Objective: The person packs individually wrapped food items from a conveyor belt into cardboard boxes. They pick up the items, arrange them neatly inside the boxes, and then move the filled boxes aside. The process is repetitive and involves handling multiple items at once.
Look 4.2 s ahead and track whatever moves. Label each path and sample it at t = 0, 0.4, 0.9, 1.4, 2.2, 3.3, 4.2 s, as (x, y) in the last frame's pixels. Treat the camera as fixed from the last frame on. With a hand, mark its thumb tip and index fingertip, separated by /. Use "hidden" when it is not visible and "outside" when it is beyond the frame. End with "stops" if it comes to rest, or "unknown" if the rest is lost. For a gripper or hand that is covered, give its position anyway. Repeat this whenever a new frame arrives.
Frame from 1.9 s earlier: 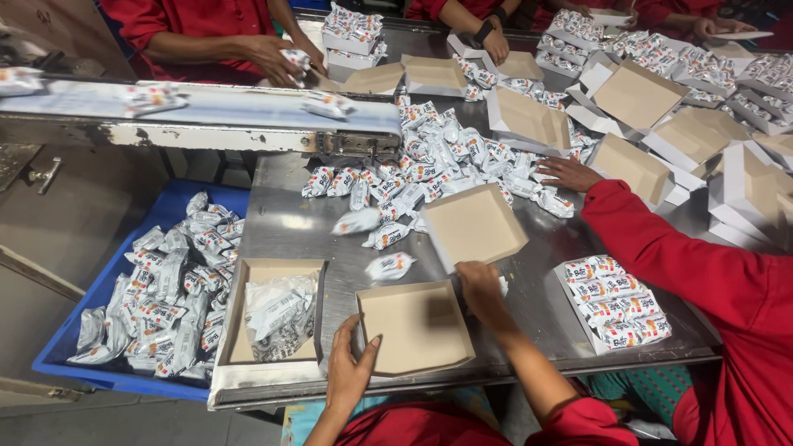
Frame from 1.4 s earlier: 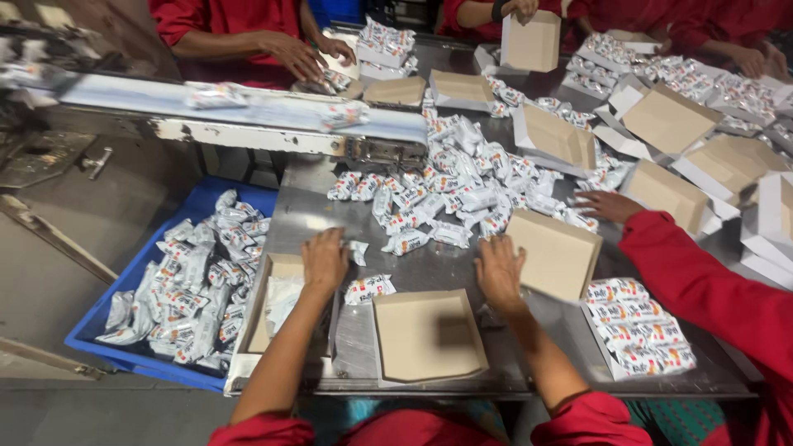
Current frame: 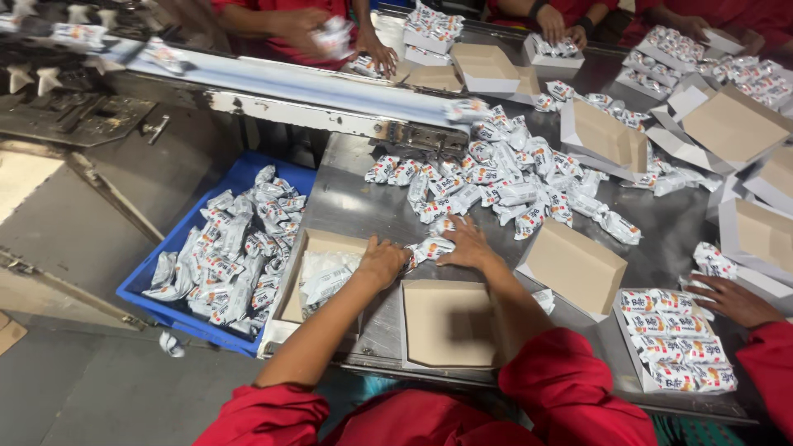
white wrapped snack packet: (399, 259) (415, 263) (440, 252) (436, 298) (420, 311) (427, 309) (416, 305)
small bunch of white snack packets: (432, 247) (478, 233) (481, 298) (462, 320) (456, 329) (463, 336) (461, 334)
white wrapped snack packet: (543, 301) (543, 301) (543, 301) (543, 301) (543, 301) (492, 297) (488, 331)
left hand: (395, 267)/(406, 256) (409, 253)/(399, 243) (444, 265)/(432, 237) (439, 316)/(430, 304) (445, 342)/(434, 306) (477, 363)/(461, 316) (469, 365)/(462, 319)
right hand: (439, 266)/(441, 237) (472, 250)/(485, 222) (491, 302)/(475, 299) (472, 317)/(460, 310) (470, 326)/(462, 319) (510, 331)/(507, 306) (488, 351)/(491, 346)

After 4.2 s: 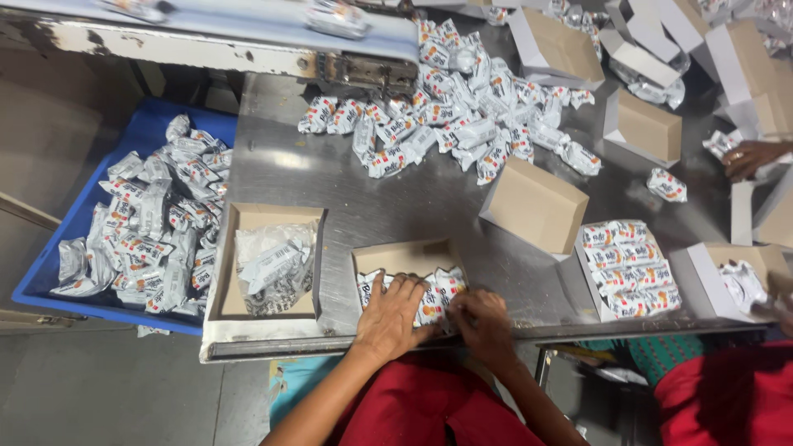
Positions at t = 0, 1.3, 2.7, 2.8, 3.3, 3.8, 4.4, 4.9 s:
white wrapped snack packet: (370, 290) hidden (390, 311) (390, 311) (390, 311) (390, 311) (390, 311) hidden
bunch of white snack packets: (339, 116) (371, 134) (416, 181) (411, 184) (423, 241) (414, 243) (416, 247) (409, 255)
left hand: (433, 330)/(423, 282) (360, 279)/(355, 276) (400, 195)/(380, 174) (396, 196)/(377, 174) (390, 265)/(378, 236) (387, 260)/(371, 238) (383, 251)/(368, 237) (410, 338)/(387, 261)
right hand: (451, 310)/(454, 305) (343, 143)/(357, 124) (403, 190)/(426, 173) (402, 190)/(424, 173) (411, 268)/(434, 239) (397, 271)/(404, 241) (396, 272)/(405, 236) (400, 276)/(411, 241)

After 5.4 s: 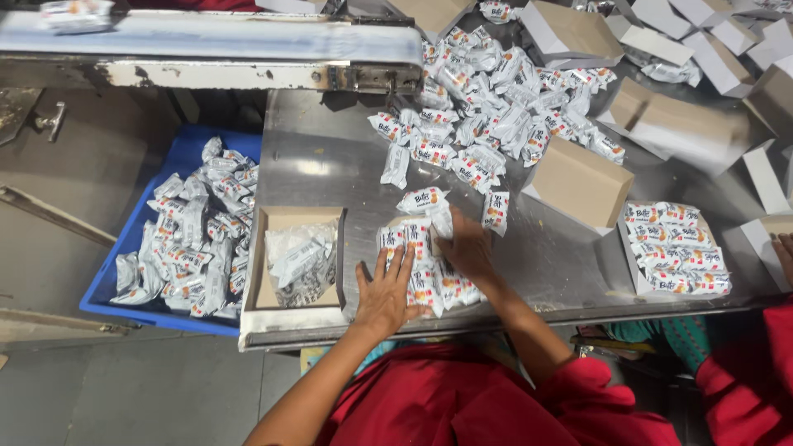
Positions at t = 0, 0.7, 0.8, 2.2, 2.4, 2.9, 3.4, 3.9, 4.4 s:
shallow white cardboard box: (577, 183) (577, 183) (577, 183) (577, 183) (577, 183) (577, 183) (508, 198) (475, 267) (463, 267)
left hand: (431, 314)/(409, 246) (417, 313)/(409, 259) (416, 307)/(411, 257) (458, 271)/(436, 226) (459, 271)/(434, 224) (461, 286)/(441, 238) (452, 234)/(430, 204) (421, 241)/(399, 215) (418, 204)/(421, 179)
right hand: (438, 239)/(451, 206) (436, 239)/(442, 205) (433, 244)/(438, 211) (447, 226)/(457, 211) (440, 225)/(453, 207) (507, 197)/(537, 174) (499, 255)/(489, 244) (488, 209)/(485, 201) (464, 185)/(472, 161)

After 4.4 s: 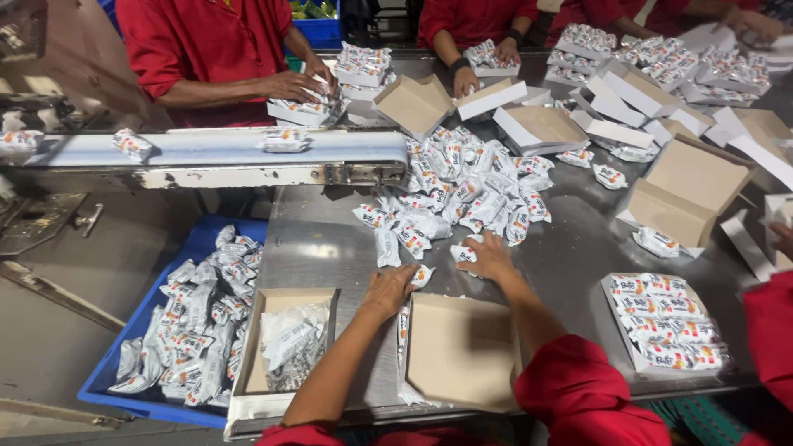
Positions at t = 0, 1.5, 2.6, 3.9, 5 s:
white wrapped snack packet: (419, 276) (409, 361) (397, 368) stops
pair of white snack packets: (468, 253) (458, 356) (452, 366) stops
white wrapped snack packet: hidden (407, 268) (399, 263) (399, 282) (409, 319)
white wrapped snack packet: hidden hidden (517, 216) (510, 277) (489, 354)
left hand: (413, 287)/(414, 263) (454, 377)/(438, 338) (404, 280)/(403, 268) (412, 293)/(390, 261) (421, 326)/(411, 308)
right hand: (458, 267)/(464, 244) (469, 346)/(476, 324) (491, 231)/(507, 213) (501, 279)/(509, 266) (495, 361)/(509, 353)

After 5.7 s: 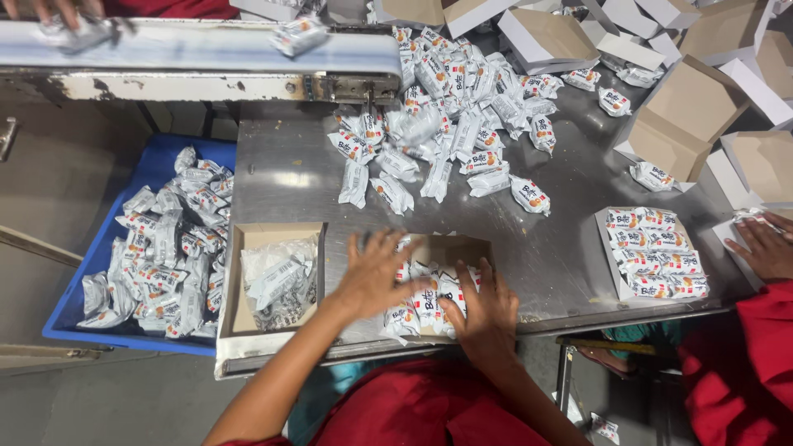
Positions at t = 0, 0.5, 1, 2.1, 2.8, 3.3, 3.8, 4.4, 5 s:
pair of white snack packets: (489, 181) (489, 181) (489, 181) (463, 201) (530, 219) (481, 224) (454, 245) (450, 247) (496, 241)
white wrapped snack packet: (393, 193) (393, 193) (393, 193) (393, 193) (387, 187) (445, 236) (424, 252) (415, 267) hidden
left hand: (429, 287)/(414, 240) (437, 333)/(421, 264) (413, 330)/(411, 254) (400, 307)/(387, 249) (376, 198)/(391, 182) (415, 221)/(421, 205) (425, 235)/(403, 225) (419, 228)/(411, 230) (461, 240)/(447, 205)
right hand: (440, 303)/(460, 263) (444, 302)/(462, 281) (422, 316)/(435, 270) (462, 218)/(477, 191) (517, 236)/(522, 220) (472, 257)/(479, 223) (426, 279)/(452, 243) (429, 274)/(452, 242) (512, 241)/(479, 228)

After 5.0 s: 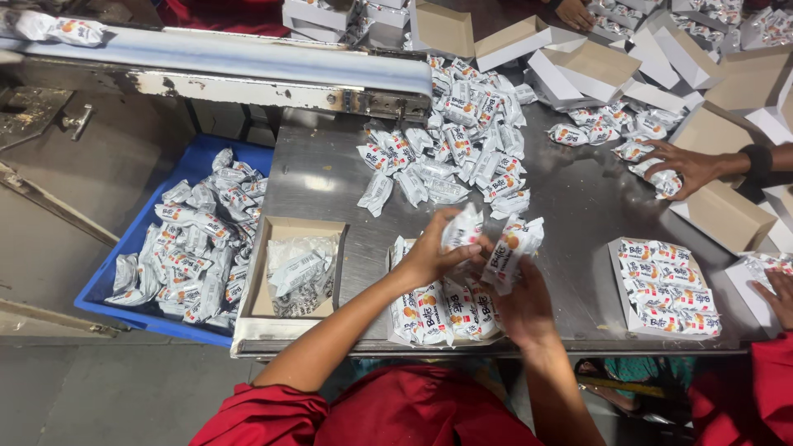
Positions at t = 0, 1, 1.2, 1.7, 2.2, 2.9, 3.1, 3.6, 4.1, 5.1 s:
shallow white cardboard box: (446, 294) (446, 294) (446, 294) (446, 294) (446, 294) (446, 294) (446, 294) (446, 294) (442, 292) (514, 286)
pair of white snack packets: (444, 311) (444, 311) (444, 311) (444, 311) (444, 311) (444, 311) (444, 311) (444, 311) (444, 310) (503, 295)
pair of white snack packets: (509, 251) (501, 238) (504, 238) (481, 251) (473, 249) (467, 249) (458, 249) (452, 251) (479, 261) (559, 263)
left hand: (476, 248)/(465, 216) (459, 262)/(445, 233) (466, 255)/(462, 216) (467, 285)/(454, 232) (461, 279)/(451, 233) (458, 283)/(450, 244) (459, 283)/(448, 242) (448, 263)/(436, 217) (401, 277)/(387, 261) (458, 277)/(429, 255)
right hand: (525, 256)/(494, 242) (505, 238)/(514, 221) (512, 236)/(506, 225) (485, 246)/(498, 231) (469, 259)/(487, 240) (474, 255)/(490, 242) (468, 260)/(482, 234) (462, 258)/(475, 232) (487, 280)/(492, 265) (547, 300)/(565, 280)

